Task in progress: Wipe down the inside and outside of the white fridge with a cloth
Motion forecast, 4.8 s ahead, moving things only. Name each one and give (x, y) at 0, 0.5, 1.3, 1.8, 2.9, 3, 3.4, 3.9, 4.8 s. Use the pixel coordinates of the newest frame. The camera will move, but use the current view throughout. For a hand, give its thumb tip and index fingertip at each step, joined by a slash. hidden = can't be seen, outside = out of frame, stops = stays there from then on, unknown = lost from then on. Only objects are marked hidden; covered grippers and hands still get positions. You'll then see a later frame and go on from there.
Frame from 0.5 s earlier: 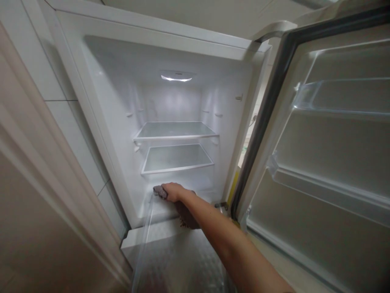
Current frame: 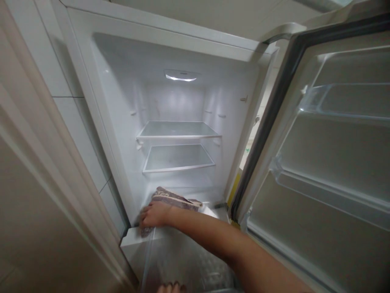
brown patterned cloth: (166, 205) (170, 214) (170, 209) (161, 228) (165, 211) (160, 220) (172, 237) (183, 201) (168, 220)
clear plastic fridge drawer: hidden (180, 231) (178, 225) (177, 221) (182, 238) (183, 240) (177, 226) (178, 228) (183, 227)
right hand: (145, 228)/(143, 231) (178, 209)/(169, 193) (165, 200)/(163, 189) (163, 237)/(159, 238) (162, 204)/(162, 195) (152, 216)/(152, 205) (172, 246)/(163, 240) (180, 190)/(182, 184) (158, 226)/(154, 213)

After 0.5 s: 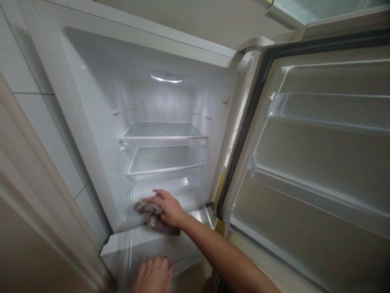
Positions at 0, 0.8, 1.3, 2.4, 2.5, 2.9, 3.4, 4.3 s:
brown patterned cloth: (155, 216) (156, 211) (146, 231) (151, 214) (145, 222) (158, 239) (170, 202) (153, 222)
clear plastic fridge drawer: (166, 232) (164, 226) (163, 223) (168, 239) (169, 241) (163, 227) (165, 229) (169, 228)
right hand: (164, 210)/(154, 194) (151, 202)/(149, 191) (147, 240)/(143, 242) (147, 206)/(148, 197) (136, 219)/(137, 208) (157, 248)/(148, 243) (167, 190)/(169, 185) (143, 229)/(139, 216)

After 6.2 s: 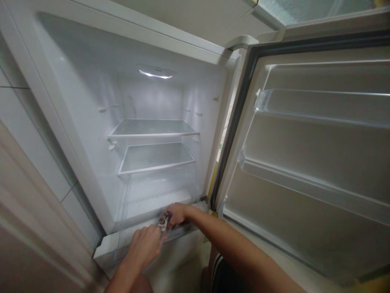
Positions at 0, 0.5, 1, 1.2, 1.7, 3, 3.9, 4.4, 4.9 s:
brown patterned cloth: (167, 222) (175, 218) (148, 200) (147, 216) (173, 207) (128, 225) (136, 193) (172, 185) (180, 190)
clear plastic fridge drawer: (156, 211) (158, 217) (165, 219) (165, 221) (159, 219) (165, 222) hidden hidden (157, 224)
left hand: (160, 238)/(158, 238) (151, 251)/(149, 249) (157, 256)/(155, 250) (159, 255)/(153, 252) (158, 252)/(148, 252) (155, 258)/(152, 255) unknown
right hand: (170, 231)/(162, 224) (174, 210)/(173, 200) (144, 192)/(144, 184) (135, 213)/(134, 201) (170, 199)/(167, 190) (114, 226)/(116, 215) (144, 197)/(147, 182) (181, 177)/(176, 173) (188, 196)/(192, 188)

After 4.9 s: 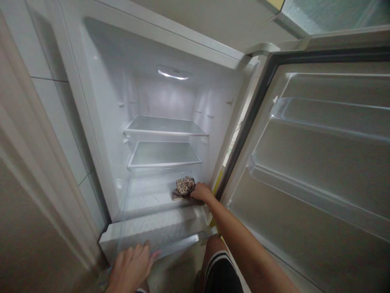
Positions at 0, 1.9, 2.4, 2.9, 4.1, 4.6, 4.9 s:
brown patterned cloth: (185, 189) (180, 236) (175, 238) (171, 241) (141, 269) (178, 275) (203, 280)
clear plastic fridge drawer: (160, 218) (167, 201) (166, 200) (166, 196) (169, 200) (165, 212) (163, 225)
left hand: (151, 250)/(146, 248) (156, 233)/(157, 232) (155, 237)/(153, 235) (155, 231)/(158, 226) (172, 220)/(163, 228) (162, 250)/(153, 245) (145, 266)/(148, 262)
right hand: (192, 196)/(196, 188) (189, 231)/(183, 229) unknown

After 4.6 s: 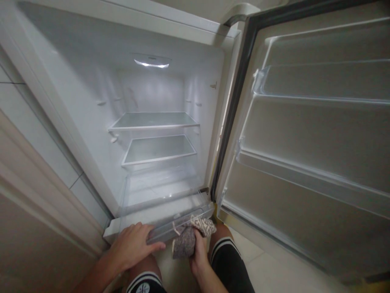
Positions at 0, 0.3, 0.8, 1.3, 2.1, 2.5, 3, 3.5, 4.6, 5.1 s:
brown patterned cloth: (176, 261) (199, 263) (174, 192) (142, 231) (179, 215) (155, 218) (151, 189) (148, 182) (146, 208) (143, 204)
clear plastic fridge drawer: (161, 205) (162, 216) (162, 222) (164, 216) (162, 211) (160, 207) (163, 209) (163, 209) (162, 208) (161, 205)
left hand: (160, 239)/(152, 235) (146, 255)/(150, 251) (157, 262)/(160, 262) (153, 258)/(156, 257) (150, 245)/(150, 249) (152, 243)/(151, 246) (155, 244)/(156, 248) (154, 247)/(156, 249) (153, 241)/(154, 244) (154, 236)/(153, 237)

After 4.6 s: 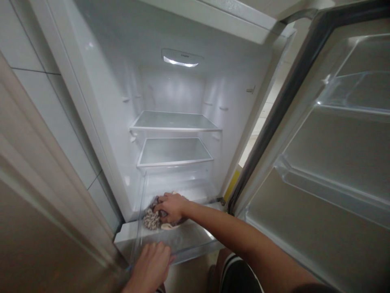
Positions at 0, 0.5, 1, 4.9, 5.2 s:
brown patterned cloth: (159, 215) (157, 211) (186, 190) (182, 180) (170, 186)
clear plastic fridge drawer: (175, 216) (176, 214) (173, 218) (175, 155) (175, 155)
left hand: (167, 255)/(167, 257) (169, 250)/(167, 250) (167, 252)/(164, 253) (151, 218)/(157, 200) (151, 218)/(155, 200)
right hand: (160, 221)/(154, 212) (151, 224)/(147, 214) (180, 189)/(180, 181) (171, 178)/(171, 175) (165, 194)/(165, 186)

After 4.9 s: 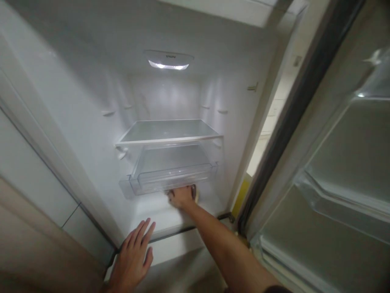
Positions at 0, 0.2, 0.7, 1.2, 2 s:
brown patterned cloth: (183, 195) (170, 203) (162, 201) (155, 198) (160, 217)
left hand: (149, 245)/(154, 223) (149, 246)/(151, 224) (150, 246)/(151, 223) (145, 247)/(149, 224) (146, 246)/(140, 226)
right hand: (170, 194)/(171, 189) (163, 214)/(164, 204) unknown

